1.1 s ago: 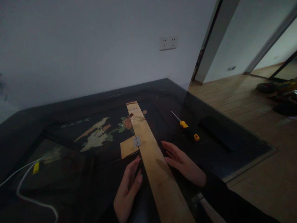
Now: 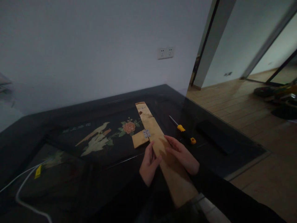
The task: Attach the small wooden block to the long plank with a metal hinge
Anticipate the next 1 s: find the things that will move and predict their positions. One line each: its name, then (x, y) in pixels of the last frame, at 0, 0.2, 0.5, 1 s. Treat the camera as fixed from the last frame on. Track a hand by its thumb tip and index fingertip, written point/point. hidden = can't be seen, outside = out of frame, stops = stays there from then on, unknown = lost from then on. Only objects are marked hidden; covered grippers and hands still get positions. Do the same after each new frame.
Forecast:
long wooden plank with hinged small block: (160, 144) (163, 140) (166, 137) (166, 137)
left hand: (162, 156)/(155, 142) (166, 151)/(159, 138) (169, 147)/(162, 135) (169, 149)/(162, 137)
right hand: (166, 148)/(164, 137) (169, 143)/(167, 133) (172, 140)/(170, 131) (183, 140)/(178, 132)

